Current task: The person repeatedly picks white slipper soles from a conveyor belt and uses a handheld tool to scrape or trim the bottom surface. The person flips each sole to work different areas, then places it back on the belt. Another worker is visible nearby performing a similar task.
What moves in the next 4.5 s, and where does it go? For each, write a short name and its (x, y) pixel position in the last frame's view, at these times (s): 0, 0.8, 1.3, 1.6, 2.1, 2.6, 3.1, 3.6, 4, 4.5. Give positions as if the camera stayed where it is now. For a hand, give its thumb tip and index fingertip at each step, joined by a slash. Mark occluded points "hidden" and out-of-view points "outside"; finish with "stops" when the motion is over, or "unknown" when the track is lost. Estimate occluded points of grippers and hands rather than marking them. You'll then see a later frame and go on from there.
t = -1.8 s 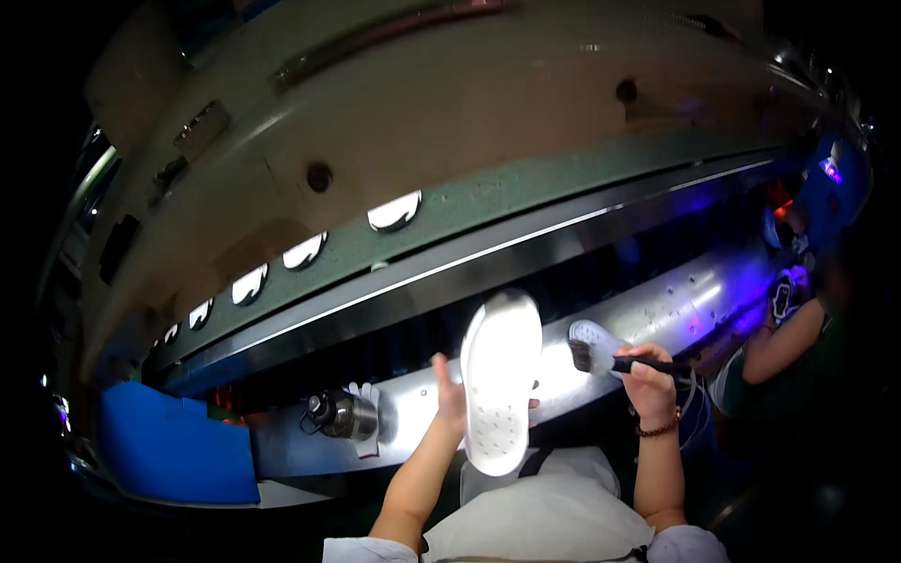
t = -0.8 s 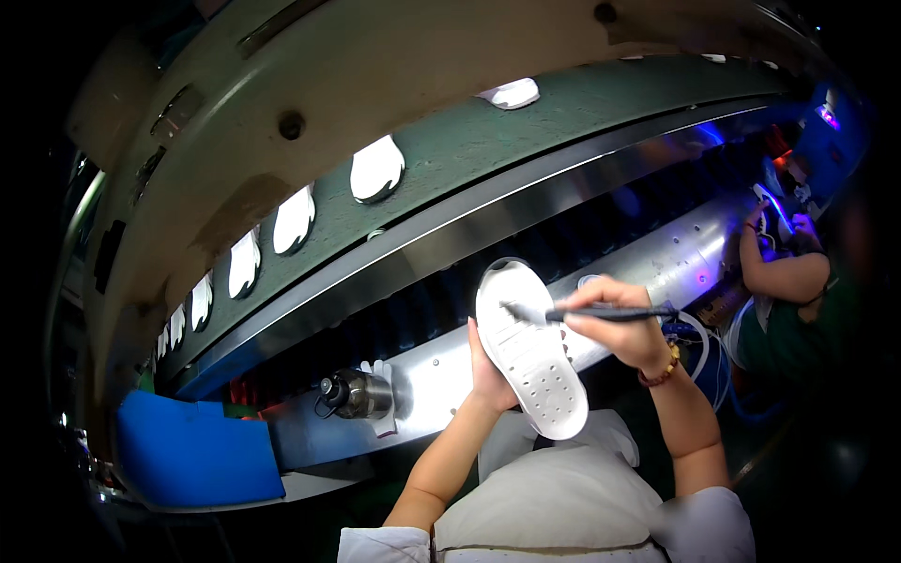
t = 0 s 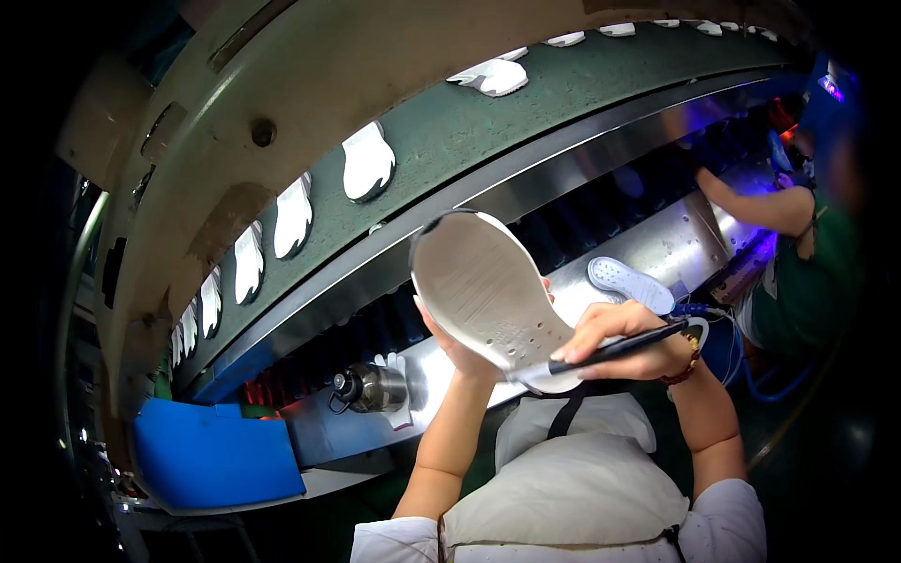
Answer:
white slipper sole: (489, 300) (474, 265) (529, 252) (550, 280) (555, 323) (507, 296) (519, 293) (493, 293) (486, 259) (513, 228)
black-handled brush with hose: (591, 358) (571, 343) (600, 363) (607, 359) (616, 339) (630, 359) (582, 367) (620, 362) (606, 320) (594, 319)
left hand: (416, 297)/(503, 250) (430, 311)/(507, 254) (470, 284)/(521, 268) (514, 283)/(543, 284) (514, 305)/(543, 313) (436, 267)/(499, 258) (454, 282)/(521, 249) (423, 289)/(488, 241) (405, 279)/(476, 224) (462, 291)/(503, 255)
right hand: (587, 371)/(577, 355) (570, 361)/(565, 341) (596, 373)/(578, 360) (606, 375)/(589, 365) (616, 354)/(604, 347) (629, 373)/(620, 355) (574, 359)/(570, 350) (592, 382)/(582, 366) (614, 331)/(604, 310) (594, 336)/(584, 319)

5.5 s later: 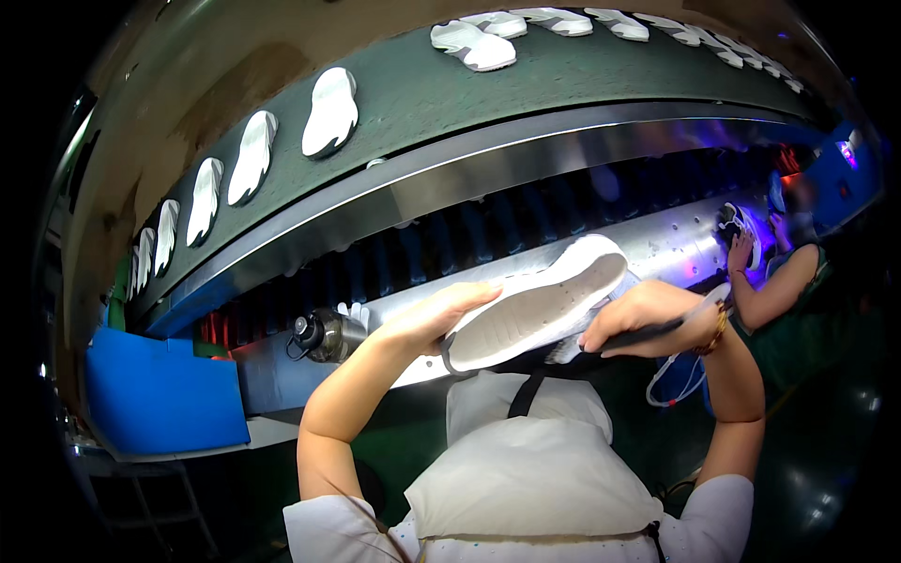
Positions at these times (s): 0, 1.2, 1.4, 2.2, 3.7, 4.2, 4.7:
black-handled brush with hose: (619, 338) (633, 299) (651, 294) (672, 307) (662, 265) (621, 280) (589, 251)
white slipper sole: hidden hidden hidden hidden (546, 273) (543, 274) (543, 300)
left hand: (503, 285)/(511, 303) (389, 122)/(448, 108) (539, 80)/(522, 75) (469, 111)/(443, 97) (514, 259)/(549, 253) (513, 238)/(556, 238) (492, 269)/(552, 258)
right hand: (606, 342)/(595, 336) (640, 302)/(640, 290) (651, 294)/(653, 285) (673, 308)/(674, 302) (658, 269)/(656, 253) (611, 281)/(600, 270) (588, 251)/(582, 240)

